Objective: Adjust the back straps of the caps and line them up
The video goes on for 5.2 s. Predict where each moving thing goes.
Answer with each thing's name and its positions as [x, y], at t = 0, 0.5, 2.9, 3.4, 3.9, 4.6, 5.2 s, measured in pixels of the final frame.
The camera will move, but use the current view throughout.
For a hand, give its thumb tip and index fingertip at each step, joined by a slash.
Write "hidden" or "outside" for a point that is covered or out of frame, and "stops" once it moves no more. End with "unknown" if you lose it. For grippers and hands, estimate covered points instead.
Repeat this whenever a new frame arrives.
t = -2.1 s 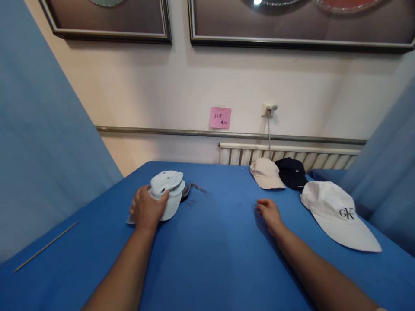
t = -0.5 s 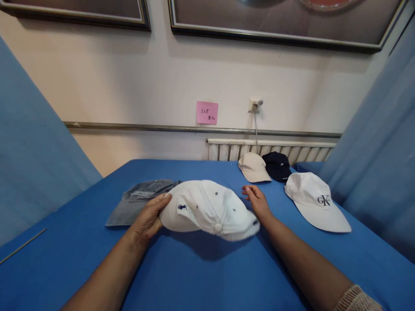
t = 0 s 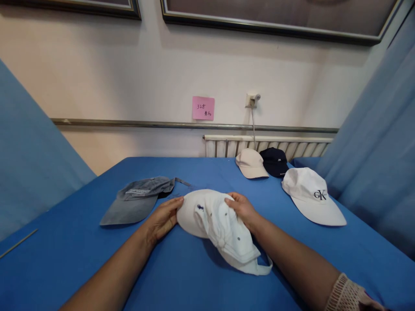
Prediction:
pale blue cap with small dark logo: [220, 226] [227, 205] hidden [210, 195] stops
left hand: [186, 201]/[187, 199] [211, 203]/[215, 199] unknown
right hand: [225, 200]/[225, 199] [236, 188]/[232, 189] [214, 202]/[209, 202] [224, 202]/[222, 196] [223, 220]/[223, 215] [233, 219]/[228, 216] [231, 224]/[223, 222]

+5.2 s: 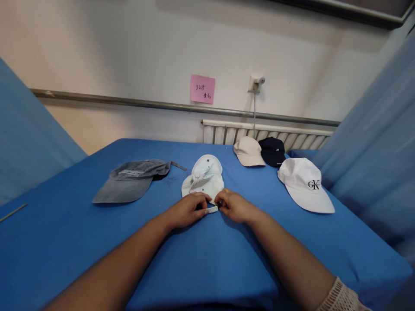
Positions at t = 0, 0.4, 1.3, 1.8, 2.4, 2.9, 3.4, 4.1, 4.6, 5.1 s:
left hand: [208, 212]/[206, 215] [208, 204]/[205, 207] [209, 202]/[208, 204] [206, 200]/[209, 201] [207, 201]/[208, 203] [208, 201]/[207, 203] [209, 202]/[207, 204] [209, 200]/[207, 203] [209, 202]/[209, 204] [208, 201]/[211, 202]
right hand: [224, 208]/[216, 205] [218, 201]/[221, 199] [218, 196]/[220, 194] [217, 197]/[219, 196] [216, 198]/[218, 197] [215, 197]/[218, 197] [214, 197]/[217, 197] [218, 202]/[213, 198] [216, 205]/[215, 203] [215, 205]/[214, 200]

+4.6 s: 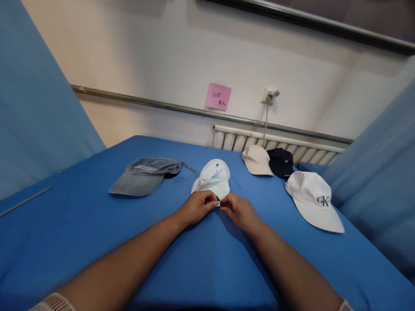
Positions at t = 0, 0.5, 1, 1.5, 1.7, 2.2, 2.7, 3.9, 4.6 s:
left hand: [218, 203]/[217, 206] [217, 203]/[220, 204] [218, 203]/[220, 204] [215, 203]/[216, 202] [216, 203]/[219, 202] [212, 194]/[213, 191] [206, 197]/[205, 199] [196, 195]/[198, 195] [198, 190]/[196, 189]
right hand: [223, 208]/[223, 206] [222, 207]/[222, 203] [223, 206]/[224, 203] [224, 204]/[225, 201] [224, 204]/[224, 201] [224, 206]/[224, 203] [229, 195]/[227, 197] [222, 198]/[220, 198] [226, 190]/[230, 181]

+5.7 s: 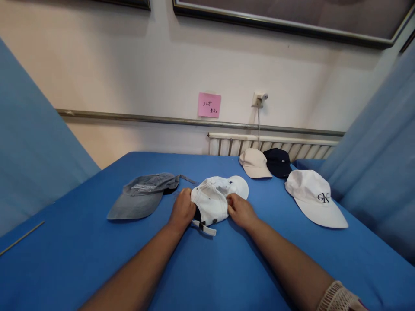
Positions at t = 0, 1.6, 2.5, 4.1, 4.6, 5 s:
pale blue cap with small dark logo: [215, 199] [226, 200] [223, 203] [225, 201] [221, 196] [219, 192]
left hand: [189, 201]/[195, 199] [219, 211]/[218, 209] [202, 198]/[201, 200] [210, 220]/[211, 213] [201, 204]/[199, 205] [200, 196]/[198, 198]
right hand: [229, 205]/[227, 201] [227, 210]/[229, 207] [240, 200]/[242, 201] [226, 211]/[229, 216] [228, 209]/[229, 211] [220, 216]/[219, 210]

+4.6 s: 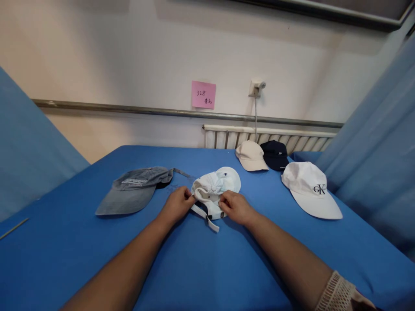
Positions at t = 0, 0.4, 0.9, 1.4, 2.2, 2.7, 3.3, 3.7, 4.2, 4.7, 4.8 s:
left hand: [193, 199]/[191, 200] [192, 191]/[190, 193] [185, 192]/[182, 195] [201, 200]/[204, 189] [204, 204]/[204, 205] [196, 196]/[196, 198] [188, 192]/[188, 192] [188, 192]/[187, 192] [183, 192]/[186, 190] [206, 219]/[209, 212] [206, 218]/[209, 211]
right hand: [221, 203]/[222, 206] [212, 211]/[212, 205] [216, 211]/[217, 210] [211, 209]/[212, 201] [213, 207]/[214, 209] [223, 197]/[224, 191] [224, 193]/[226, 197] [215, 209]/[214, 204] [211, 222]/[212, 220] [214, 210]/[216, 213] [215, 210]/[217, 212]

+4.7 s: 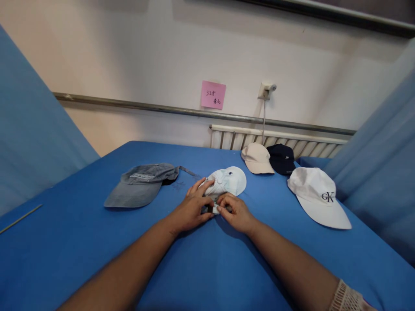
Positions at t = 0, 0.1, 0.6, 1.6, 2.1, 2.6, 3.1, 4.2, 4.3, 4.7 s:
left hand: [211, 218]/[214, 210] [211, 216]/[214, 210] [208, 216]/[210, 210] [209, 213]/[206, 213] [208, 212]/[206, 212] [206, 213]/[208, 209] [213, 204]/[219, 198] [217, 202]/[220, 197] [217, 203]/[220, 198] [218, 206]/[220, 200]
right hand: [219, 209]/[221, 212] [220, 209]/[222, 211] [225, 203]/[222, 202] [219, 214]/[216, 213] [235, 200]/[228, 197] [223, 211]/[215, 206] [227, 201]/[225, 195] [220, 203]/[218, 199] [220, 204]/[219, 198] [221, 206]/[221, 202]

